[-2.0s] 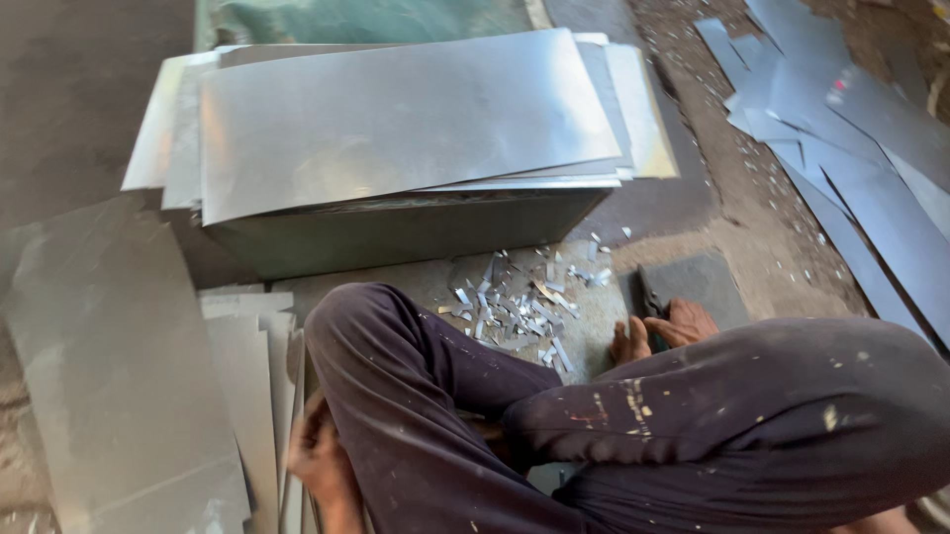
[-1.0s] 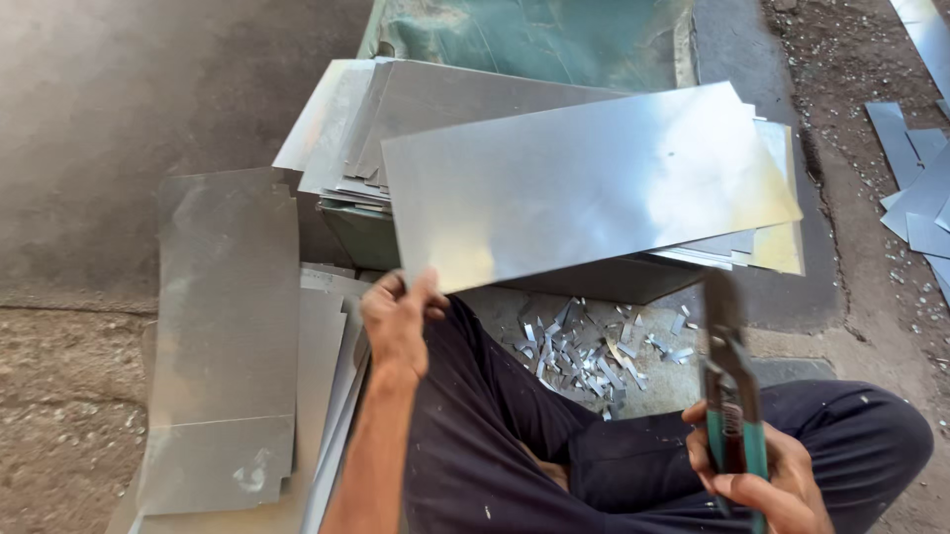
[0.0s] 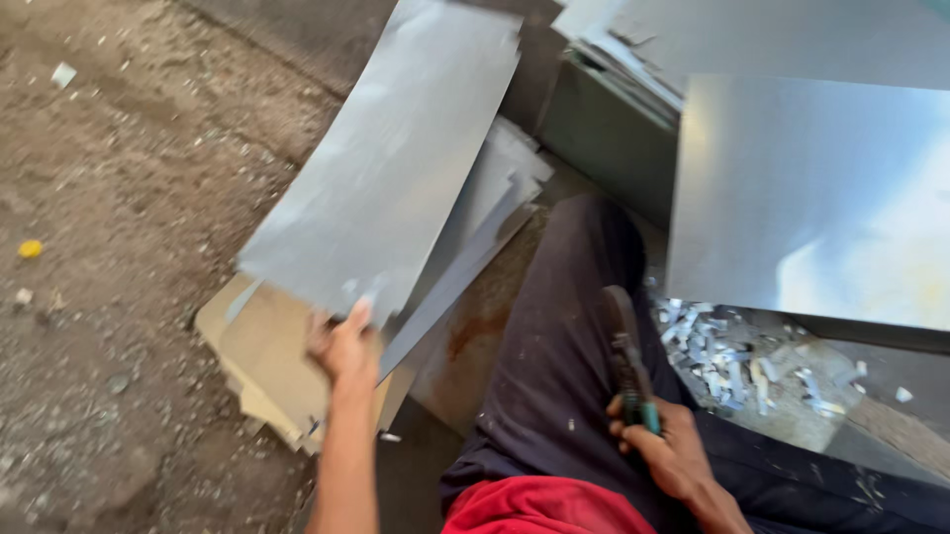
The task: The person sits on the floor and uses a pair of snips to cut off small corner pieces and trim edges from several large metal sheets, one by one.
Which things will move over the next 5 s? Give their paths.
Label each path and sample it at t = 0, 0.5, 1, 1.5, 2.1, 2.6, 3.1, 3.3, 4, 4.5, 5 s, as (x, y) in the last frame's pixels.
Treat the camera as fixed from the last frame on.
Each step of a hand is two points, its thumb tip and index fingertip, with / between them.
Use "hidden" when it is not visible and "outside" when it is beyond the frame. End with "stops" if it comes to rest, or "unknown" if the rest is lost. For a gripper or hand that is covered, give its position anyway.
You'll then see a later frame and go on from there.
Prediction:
teal-handled metal snips: (629, 371) (702, 461) (725, 482) (726, 404) outside (702, 486) (685, 422) (684, 424) (760, 526) (759, 506) (708, 511)
shiny smooth metal sheet: (831, 200) (831, 200) (886, 229) (857, 213) (893, 210) (818, 255) (822, 270) (823, 267) (816, 244) (832, 269) (789, 223)
notched metal sheet with white smudge: (389, 163) (448, 191) stops
left hand: (362, 309)/(334, 300) (552, 302)/(544, 284) (637, 315)/(637, 300) (633, 316)/(594, 300) (695, 194)/(690, 226) (692, 312)/(701, 311) (698, 314)/(707, 307) (709, 316)/(713, 315) (863, 420)/(852, 419) (865, 441)/(853, 430) (786, 356)/(772, 343)
right hand: (630, 431)/(615, 413) (663, 506)/(653, 478) outside/(726, 530) (775, 463)/(732, 427) outside outside/(667, 519) (654, 482)/(650, 461) (659, 480)/(653, 462) outside/(698, 527) outside/(708, 528) outside

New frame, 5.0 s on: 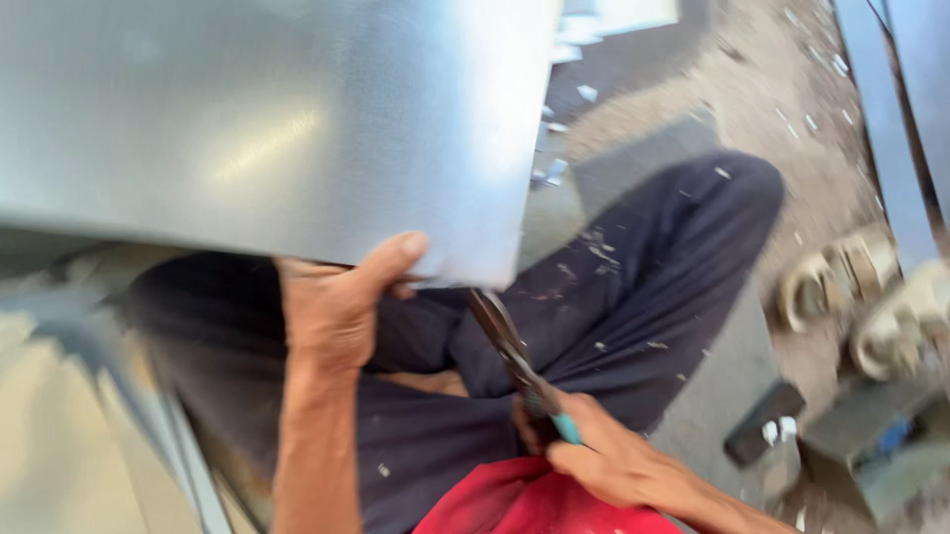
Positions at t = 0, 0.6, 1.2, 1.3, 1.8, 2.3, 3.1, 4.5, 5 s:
teal-handled metal snips: (522, 371) (462, 334) (463, 336) (448, 331) (509, 332) (551, 341) (550, 298) (569, 356) (581, 315)
shiny smooth metal sheet: (267, 119) (259, 158) (270, 157) (273, 158) (272, 128) (306, 115) (368, 124) (208, 153) (234, 172)
left hand: (413, 239)/(398, 234) (346, 330)/(286, 254) (357, 335)/(313, 260) (364, 339)/(332, 269) (347, 294)/(334, 275) (511, 221)/(504, 208) (552, 220)/(544, 216) (437, 260)/(425, 262) (443, 319)/(405, 277)
right hand: (554, 456)/(536, 432) (508, 406)/(459, 342) (504, 392)/(490, 373) (494, 394)/(475, 371) (554, 400)/(558, 392) (546, 412)/(512, 368) (541, 376)/(527, 367) (607, 428)/(577, 399) (635, 374)/(602, 351)

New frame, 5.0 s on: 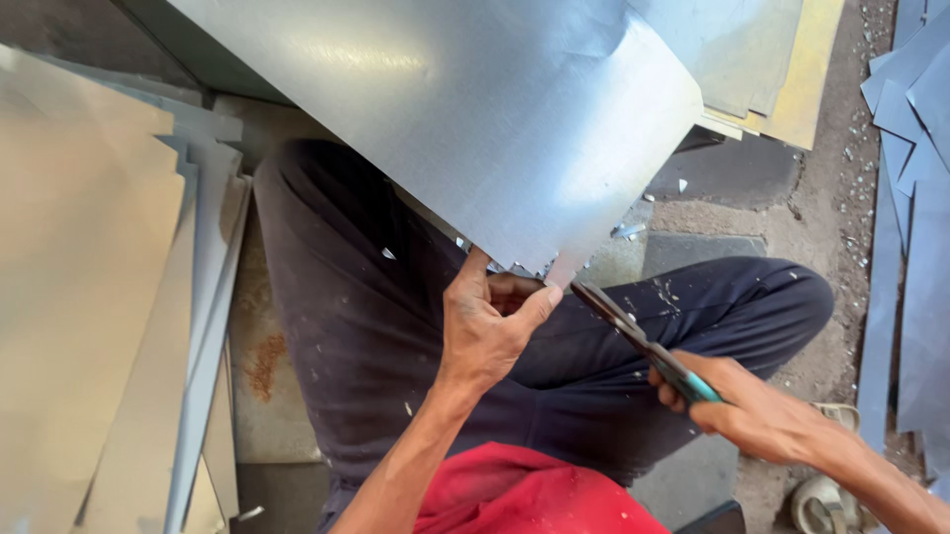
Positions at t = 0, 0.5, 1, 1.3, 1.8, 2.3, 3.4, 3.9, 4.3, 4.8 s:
teal-handled metal snips: (647, 346) (620, 332) (619, 385) (585, 362) (494, 311) (504, 319) (581, 322) (591, 345) (585, 338) (605, 327)
shiny smooth metal sheet: (445, 89) (433, 62) outside (551, 19) (511, 49) (504, 71) (459, 75) (452, 78) (446, 56) (541, 78)
left hand: (555, 292)/(530, 244) (533, 301)/(518, 262) (699, 257)/(678, 212) (343, 184)/(375, 176) (421, 244)/(419, 226) (379, 161)/(385, 241) (517, 226)/(521, 236) (578, 227)/(557, 227) (532, 255)/(529, 245) (618, 243)/(614, 230)
right hand: (688, 411)/(651, 385) (672, 395)/(666, 386) (638, 460)/(629, 457) (602, 435)/(581, 422) (514, 387)/(494, 356) (530, 384)/(529, 370) (615, 384)/(621, 367) (580, 413)/(573, 410) (580, 412)/(567, 403) (578, 395)/(564, 370)

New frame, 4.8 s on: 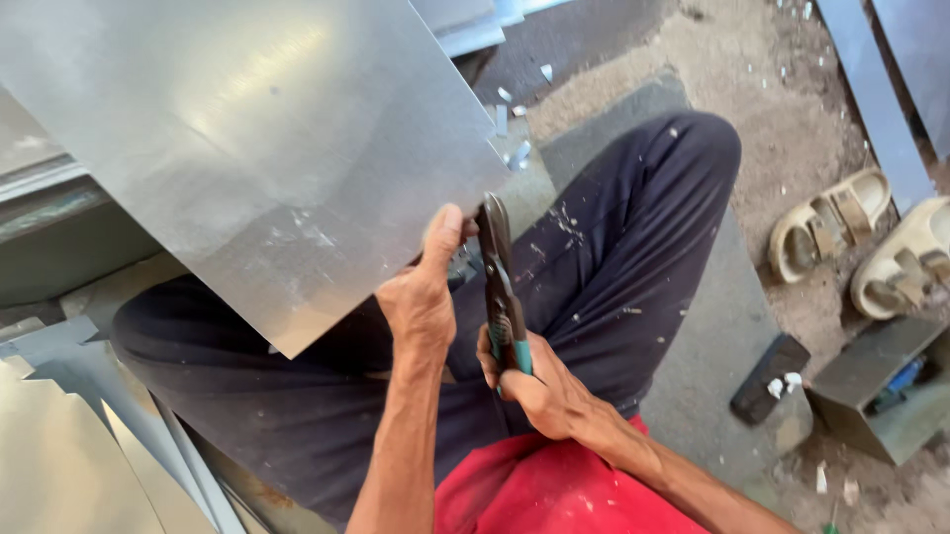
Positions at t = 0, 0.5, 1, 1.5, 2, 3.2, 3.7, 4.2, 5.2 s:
teal-handled metal snips: (503, 297) (499, 290) (471, 315) (420, 298) (533, 281) (379, 349) (441, 341) (459, 319) (391, 323)
shiny smooth metal sheet: (260, 126) (240, 146) (68, 269) (40, 317) (165, 210) (224, 189) (121, 169) outside outside
left hand: (453, 223)/(449, 208) (456, 211)/(452, 199) (304, 337)/(270, 302) (295, 349)/(249, 305) (381, 289)/(370, 276) (269, 336)/(251, 319) (190, 230)/(231, 284) (152, 201)/(195, 272) (111, 432)/(65, 442)
right hand: (506, 378)/(487, 358) (498, 365)/(485, 357) (538, 371)/(501, 347) (484, 330)/(469, 315) (588, 343)/(584, 337) (432, 414)/(408, 391) (481, 400)/(477, 400) (485, 372)/(466, 364) (438, 367)/(423, 367)

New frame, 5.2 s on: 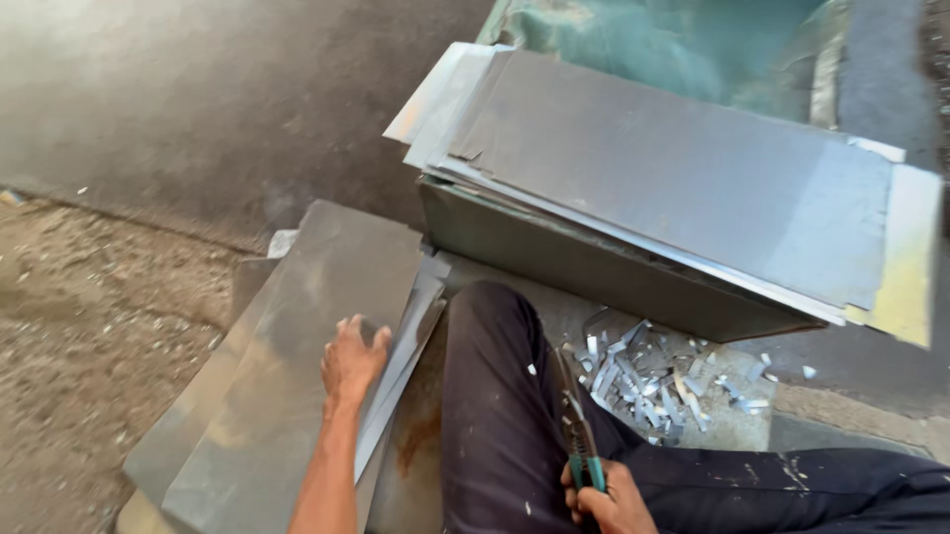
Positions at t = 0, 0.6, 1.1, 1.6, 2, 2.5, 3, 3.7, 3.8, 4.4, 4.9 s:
teal-handled metal snips: (576, 430) (577, 420) (607, 422) (471, 472) (473, 443) (564, 468) (667, 477) (619, 462) (620, 462) (669, 503) (686, 496)
shiny smooth metal sheet: (297, 371) (256, 390) (256, 390) (256, 390) (256, 390) (256, 390) (256, 390) hidden hidden hidden hidden
dull gray notched metal sheet: (668, 178) (654, 171) (549, 269) (346, 386) (328, 378) (319, 350) stops
scratched shiny metal sheet: hidden hidden (674, 202) (674, 202) (674, 202) (705, 185) (727, 235) (672, 280) (669, 281) (605, 277) (579, 286)
left hand: (386, 331)/(358, 315) (499, 120)/(457, 101) (358, 344)/(356, 324) outside (341, 445)/(300, 430) (529, 160)/(514, 134) (577, 312)/(574, 321) (576, 368)/(574, 346) (577, 367)/(574, 347) (600, 370)/(612, 420) (667, 406)/(665, 396)
right hand: (584, 494)/(568, 484) (580, 467)/(572, 457) (612, 476)/(580, 455) (484, 502)/(460, 500) (499, 507)/(490, 506) outside outside (628, 533)/(617, 511) outside/(625, 520) outside outside/(648, 508)

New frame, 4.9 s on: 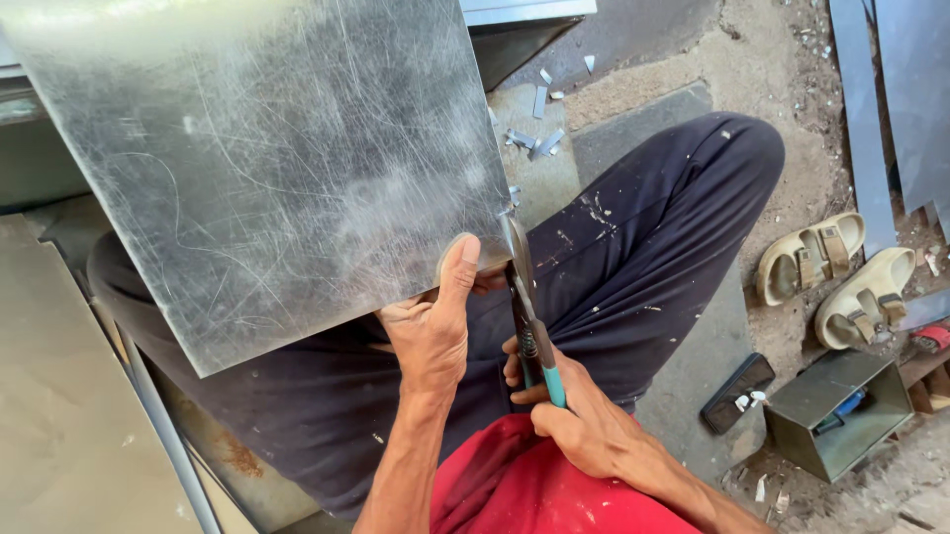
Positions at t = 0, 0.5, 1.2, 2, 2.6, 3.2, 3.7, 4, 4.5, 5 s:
teal-handled metal snips: (531, 319) (531, 314) (577, 310) (552, 311) (523, 353) (415, 341) (520, 320) (539, 362) (434, 370) (467, 366)
scratched shiny metal sheet: (275, 148) (279, 140) (249, 110) (315, 99) (188, 172) (214, 156) (293, 137) (266, 163) (411, 124) (386, 90)
left hand: (469, 250)/(463, 235) (456, 259)/(452, 249) (471, 302)/(440, 263) (533, 225)/(523, 214) (252, 327)/(238, 331) (282, 351)/(226, 297) (394, 322)/(390, 303) (135, 325)/(136, 306) (329, 338)/(308, 317) (280, 252)/(285, 262)
right hand: (541, 418)/(505, 352) (547, 383)/(544, 372) (573, 398)/(561, 393) (548, 397)/(534, 381) (576, 419)/(533, 385) (479, 405)/(451, 380) (571, 378)/(563, 365) (576, 431)/(565, 414) (489, 450)/(455, 415) (512, 412)/(508, 403)

